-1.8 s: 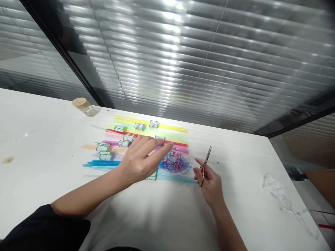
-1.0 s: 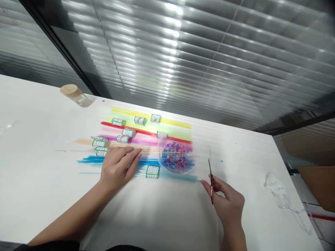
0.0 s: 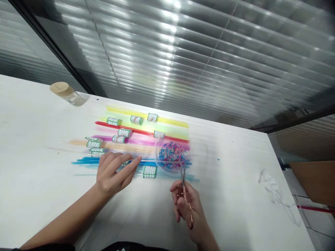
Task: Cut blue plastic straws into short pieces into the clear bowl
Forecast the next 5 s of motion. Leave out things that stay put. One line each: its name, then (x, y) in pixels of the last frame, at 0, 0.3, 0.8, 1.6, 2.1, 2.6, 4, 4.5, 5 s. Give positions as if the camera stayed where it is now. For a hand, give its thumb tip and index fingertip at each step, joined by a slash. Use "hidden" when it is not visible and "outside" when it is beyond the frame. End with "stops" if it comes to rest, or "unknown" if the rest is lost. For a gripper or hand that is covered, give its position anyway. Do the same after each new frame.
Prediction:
rose-gold scissors: (184, 187) (182, 184) (181, 183) (179, 186) (179, 183) (176, 184) (173, 188) (176, 184) (175, 186)
translucent plastic straw: (115, 154) (113, 155) (113, 155) (111, 156) (113, 157) (112, 159) (113, 160) (115, 160) (117, 161)
left hand: (135, 161)/(142, 159) (134, 162)/(142, 162) (135, 163)/(141, 162) (135, 162)/(140, 161) (136, 165)/(142, 164) (137, 166)/(144, 165) (142, 169)/(148, 168) (143, 169)/(149, 168) (142, 171)/(152, 167)
right hand: (179, 200)/(171, 195) (173, 193)/(170, 190) (170, 189)/(169, 189) (169, 193)/(167, 193) (170, 185)/(167, 190) (165, 189)/(165, 194) (164, 195)/(161, 194) (167, 188)/(168, 197) (166, 193)/(166, 196)

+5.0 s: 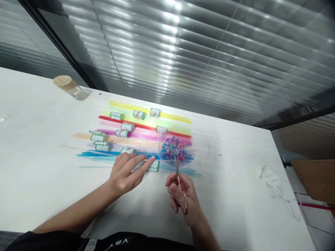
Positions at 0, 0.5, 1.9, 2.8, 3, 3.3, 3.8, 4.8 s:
rose-gold scissors: (178, 178) (177, 177) (177, 180) (174, 178) (179, 179) (173, 179) (173, 180) (203, 176)
translucent plastic straw: (120, 153) (120, 154) (122, 156) (124, 158) (125, 158) (124, 158) (125, 159) (130, 155)
left hand: (145, 163)/(155, 160) (148, 164)/(155, 162) (149, 163)/(157, 163) (150, 169)/(160, 165) (150, 170)/(160, 163) (150, 173)/(163, 166) (152, 174)/(164, 166) (146, 161)/(155, 159)
right hand: (169, 184)/(168, 188) (166, 182)/(168, 188) (169, 184)/(165, 185) (162, 184)/(164, 190) (168, 182)/(167, 187) (162, 184)/(166, 191) (159, 186)/(164, 192) (195, 178)/(187, 176)

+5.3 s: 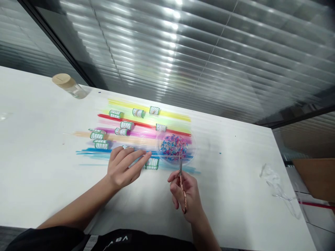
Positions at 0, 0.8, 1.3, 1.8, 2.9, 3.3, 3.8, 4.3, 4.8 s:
rose-gold scissors: (181, 178) (181, 175) (178, 177) (176, 178) (175, 179) (176, 179) (174, 180) stops
translucent plastic straw: (131, 152) (132, 152) (133, 153) (133, 155) (134, 156) (136, 157) (137, 157) stops
left hand: (142, 159)/(152, 155) (142, 157)/(152, 153) (145, 159)/(156, 157) (147, 161)/(156, 159) (149, 164)/(157, 160) (149, 165)/(158, 160) (151, 166)/(161, 161) (150, 168)/(161, 161) (154, 170)/(163, 163)
right hand: (168, 186)/(169, 184) (169, 178)/(167, 174) (166, 179)/(164, 178) (162, 181)/(162, 181) (160, 183)/(160, 182) (162, 183)/(162, 181) (160, 188)/(160, 181) (161, 188)/(159, 182) (159, 189)/(159, 185)

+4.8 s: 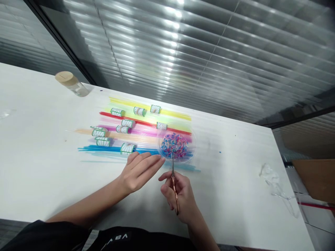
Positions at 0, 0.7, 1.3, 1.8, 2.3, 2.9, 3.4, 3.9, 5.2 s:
rose-gold scissors: (173, 178) (175, 177) (175, 179) (176, 177) (185, 173) (184, 172) (182, 174) (179, 176) (176, 178)
translucent plastic straw: (139, 156) (142, 158) (143, 157) (144, 158) (151, 149) (149, 149) (149, 151) (150, 152) (153, 154)
left hand: (155, 167)/(164, 160) (156, 171)/(167, 163) (157, 166)/(165, 163) (156, 167)/(164, 162) (143, 151)/(146, 148) (142, 152)/(144, 151) (143, 153)/(146, 152) (146, 156)/(149, 154) (151, 158)/(156, 154)
right hand: (159, 185)/(160, 182) (160, 184)/(161, 183) (159, 188)/(161, 182) (160, 181)/(162, 179) (173, 174)/(170, 175) (171, 175)/(169, 174) (168, 177)/(166, 176) (164, 179)/(164, 178) (162, 189)/(161, 178)

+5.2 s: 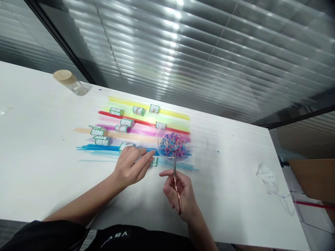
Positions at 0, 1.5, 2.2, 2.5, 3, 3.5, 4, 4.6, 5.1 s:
rose-gold scissors: (175, 177) (175, 175) (174, 174) (172, 178) (173, 177) (174, 178) (184, 183) (212, 189) (185, 188)
translucent plastic straw: (152, 153) (153, 159) (155, 158) (155, 159) (156, 159) (157, 160) hidden hidden (168, 156)
left hand: (150, 158)/(155, 153) (151, 162)/(162, 157) (153, 165)/(160, 161) (153, 165)/(161, 160) (154, 167)/(161, 162) (154, 168)/(162, 162) (166, 171)/(173, 167) (183, 175)/(190, 173) (160, 159)/(168, 157)
right hand: (161, 187)/(160, 177) (160, 179)/(161, 178) (162, 177)/(160, 176) (157, 184)/(157, 179) (158, 183)/(157, 179) (158, 184)/(158, 181) (166, 188)/(167, 184) (200, 184)/(196, 183) (171, 201)/(171, 182)

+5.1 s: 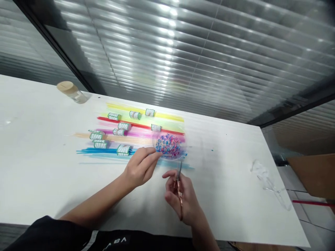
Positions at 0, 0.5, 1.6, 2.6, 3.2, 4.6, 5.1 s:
rose-gold scissors: (178, 183) (168, 174) (167, 175) (170, 172) (169, 174) (165, 176) (167, 175)
translucent plastic straw: (162, 155) (158, 158) (160, 159) (155, 155) (154, 154) (159, 157) (159, 158)
left hand: (155, 158)/(162, 156) (152, 163)/(159, 160) (154, 164)/(162, 161) (149, 157)/(152, 161) (148, 156)/(151, 159) (154, 160)/(157, 162) (155, 160)/(158, 162)
right hand: (164, 195)/(165, 179) (152, 178)/(155, 173) (152, 181)/(153, 178) (155, 179)/(157, 175) (156, 178)/(155, 174) (150, 184)/(151, 180) (152, 182)/(153, 179)

